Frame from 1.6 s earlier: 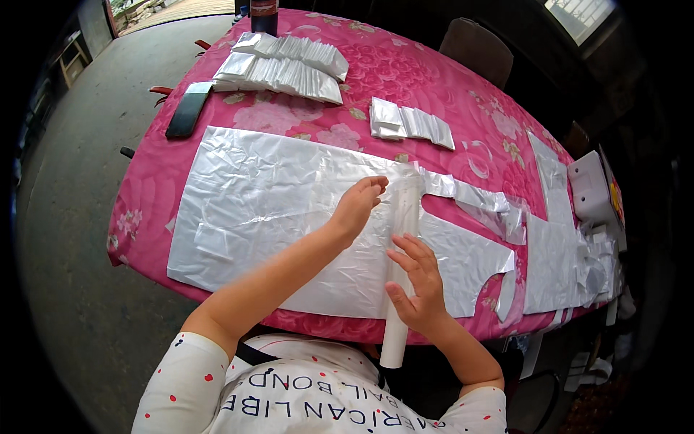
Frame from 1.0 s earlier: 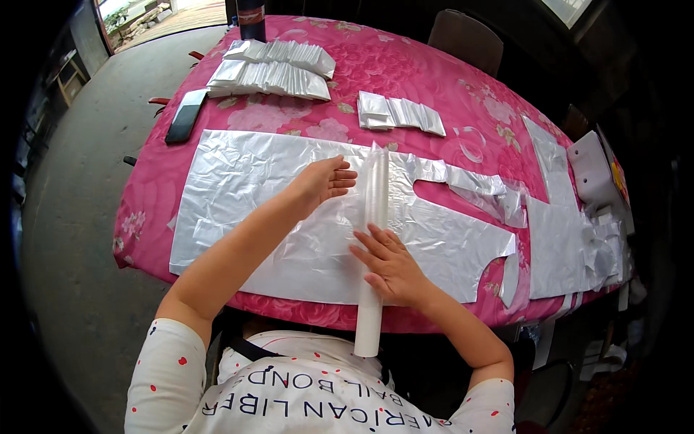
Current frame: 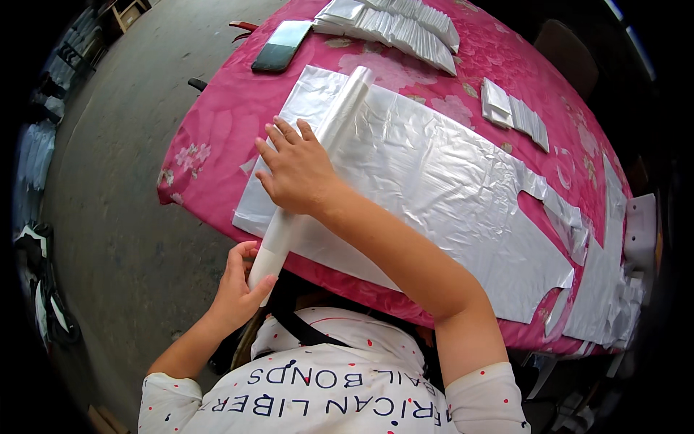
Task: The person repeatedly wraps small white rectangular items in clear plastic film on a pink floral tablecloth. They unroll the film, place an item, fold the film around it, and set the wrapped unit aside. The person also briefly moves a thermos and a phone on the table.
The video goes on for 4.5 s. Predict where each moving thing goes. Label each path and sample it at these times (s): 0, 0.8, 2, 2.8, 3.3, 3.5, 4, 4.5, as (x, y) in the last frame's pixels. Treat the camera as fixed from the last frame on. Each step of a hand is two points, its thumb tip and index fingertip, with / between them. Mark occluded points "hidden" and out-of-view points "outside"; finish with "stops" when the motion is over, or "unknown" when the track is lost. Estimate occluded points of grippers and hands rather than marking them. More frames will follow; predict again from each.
white roller tube: (303, 182) (359, 186) (352, 241) (337, 259) (338, 257) (343, 265) (347, 315) (419, 247)
translucent plastic bag: (309, 157) (375, 153) (371, 212) (373, 221) (372, 222) (384, 225) (464, 215) (416, 205)
left hand: (273, 278)/(254, 244) (317, 311)/(332, 288) (312, 280)/(333, 287) (312, 325)/(313, 305) (310, 326)/(315, 308) (310, 322)/(317, 306) (285, 340)/(297, 322) (381, 290)/(408, 256)
right hand: (263, 171)/(262, 136) (356, 147)/(351, 126) (376, 196)/(381, 177) (432, 175)/(438, 162) (418, 175)/(417, 180) (446, 171)/(444, 175) (531, 170)/(527, 169) (463, 153)/(462, 151)

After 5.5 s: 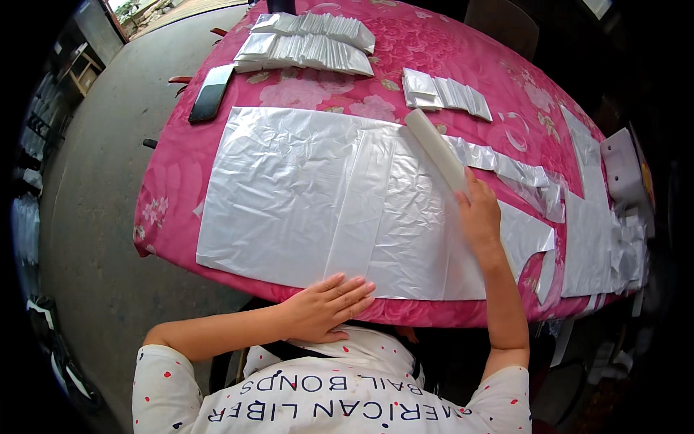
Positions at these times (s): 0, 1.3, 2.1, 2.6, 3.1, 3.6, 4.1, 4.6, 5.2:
white roller tube: (461, 182) (380, 145) stops
translucent plastic bag: (358, 212) (355, 232) (363, 212) (361, 202) (363, 198) (362, 226) (361, 212) stops
left hand: (348, 336)/(368, 298) (326, 314)/(347, 302) (340, 248)/(343, 215) (363, 267)/(359, 219) (348, 247)/(357, 211) (339, 257)/(357, 243) (341, 239)/(344, 213) (343, 218)/(341, 180) (381, 254)/(362, 188)
right hand: (452, 198)/(460, 171) (375, 277)/(348, 261) (375, 235)/(372, 231) (370, 221)/(374, 227) (375, 230)/(364, 201) (380, 240)/(364, 231) (379, 235)/(375, 231) (372, 215)/(378, 229) (371, 226)/(384, 230)

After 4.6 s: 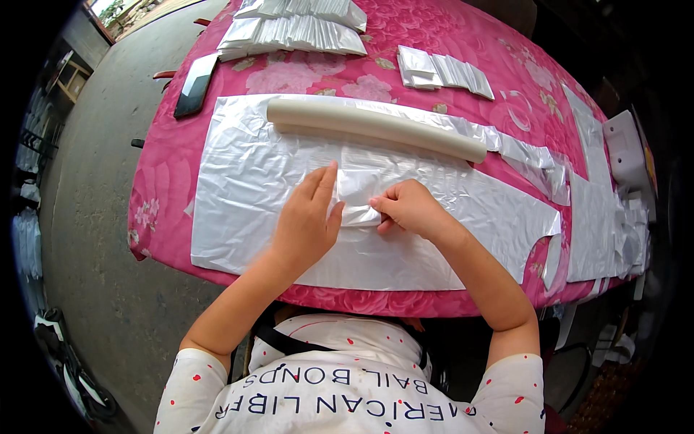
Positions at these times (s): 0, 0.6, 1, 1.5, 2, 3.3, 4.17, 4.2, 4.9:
white roller tube: (378, 126) (378, 126) (378, 126) (378, 126) (378, 126) (371, 149) (439, 228) stops
translucent plastic bag: (359, 199) (364, 199) (362, 197) (309, 218) (306, 307) (418, 64) stops
left hand: (341, 206)/(337, 166) (383, 242)/(360, 173) (368, 240)/(338, 175) (276, 310)/(289, 308) (296, 314)/(296, 309) (383, 235)/(396, 199) (420, 278)/(424, 220) (404, 264)/(403, 206) (317, 217)/(302, 164)
right hand: (373, 201)/(380, 216) (371, 213)/(386, 217) (386, 216)/(398, 197) (282, 254)/(290, 195) (309, 305)/(309, 291) (439, 201)/(441, 166) (535, 237)/(546, 218) (534, 237)/(546, 218) (460, 240)/(476, 206)

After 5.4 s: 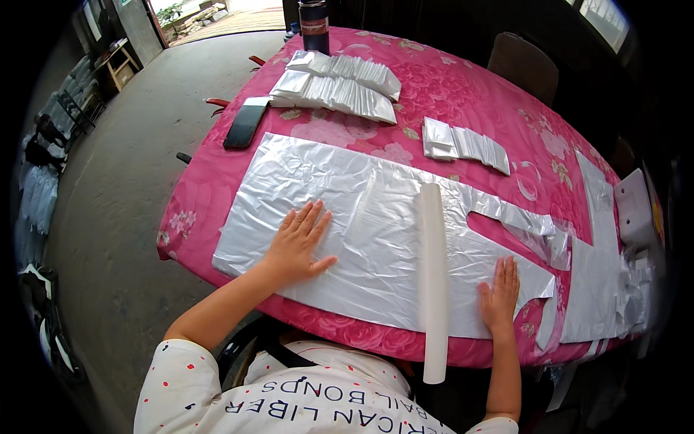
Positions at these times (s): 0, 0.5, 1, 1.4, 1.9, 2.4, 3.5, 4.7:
black smartphone: (245, 123) (245, 123) (250, 124) (228, 166) (220, 185) stops
dark blue thermos with red label: (314, 26) (314, 26) (314, 26) (314, 26) (314, 26) (315, 22) (256, 31) (262, 45)
left hand: (333, 259)/(327, 212) (287, 185)/(266, 148) (260, 145)/(228, 127) (232, 199)/(202, 171) (242, 105)/(220, 89) (327, 25)/(295, 23) (263, 28)/(245, 27) (269, 48)/(257, 40)
right hand: (481, 284)/(502, 258) (497, 281)/(516, 259) (499, 284)/(517, 261) (497, 287)/(517, 264) (498, 290)/(517, 266) (491, 299)/(513, 275) (493, 297)/(514, 274) (495, 291)/(515, 269)

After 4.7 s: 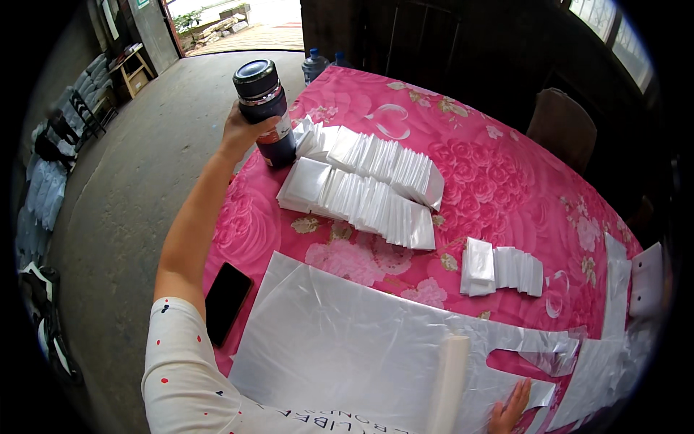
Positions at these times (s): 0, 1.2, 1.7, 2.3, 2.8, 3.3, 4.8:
small bunch of folded plastic bags: (307, 136) (307, 136) (307, 136) (307, 136) (322, 138) (325, 135) (319, 139)
left hand: (276, 118)/(261, 100) (280, 276)/(270, 242) (319, 369)/(319, 350) (383, 330)/(391, 319) (385, 334)/(392, 319) (385, 330)/(391, 313) (291, 151)/(279, 127)
right hand: (496, 401)/(520, 380) (501, 393)/(523, 373) (535, 366)/(550, 352) (356, 121)/(370, 126) (319, 129)/(333, 131) (338, 130)/(348, 119) (335, 148)/(332, 121)

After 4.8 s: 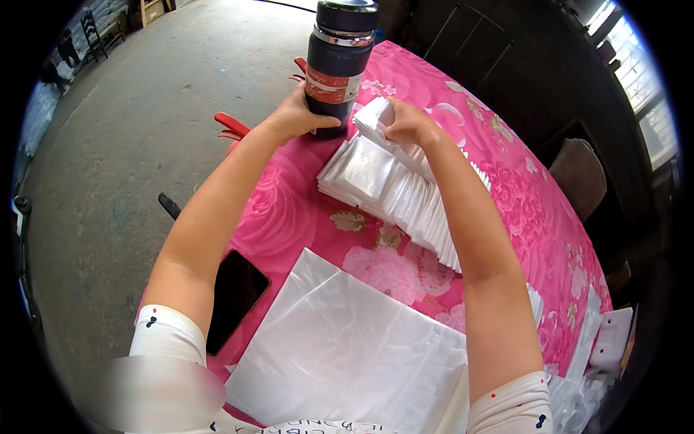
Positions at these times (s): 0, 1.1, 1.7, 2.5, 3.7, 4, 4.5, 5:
white roller tube: (458, 407) (458, 407) (458, 407) (432, 411) (433, 424) (433, 425) (436, 429) outside
dark blue thermos with red label: (337, 67) (351, 70) (347, 76) stops
translucent plastic bag: (358, 353) (358, 353) (358, 353) (358, 353) (358, 353) (358, 353) (401, 352) (398, 348)
left hand: (339, 122)/(327, 89) (341, 134)/(335, 95) (247, 239)/(252, 212) outside/(381, 429) outside outside outside outside
right hand: (388, 133)/(387, 102) (408, 114)/(408, 89) (444, 374)/(447, 353) outside/(439, 425) (518, 426)/(523, 420) (506, 422)/(514, 414) (512, 427)/(513, 426) outside

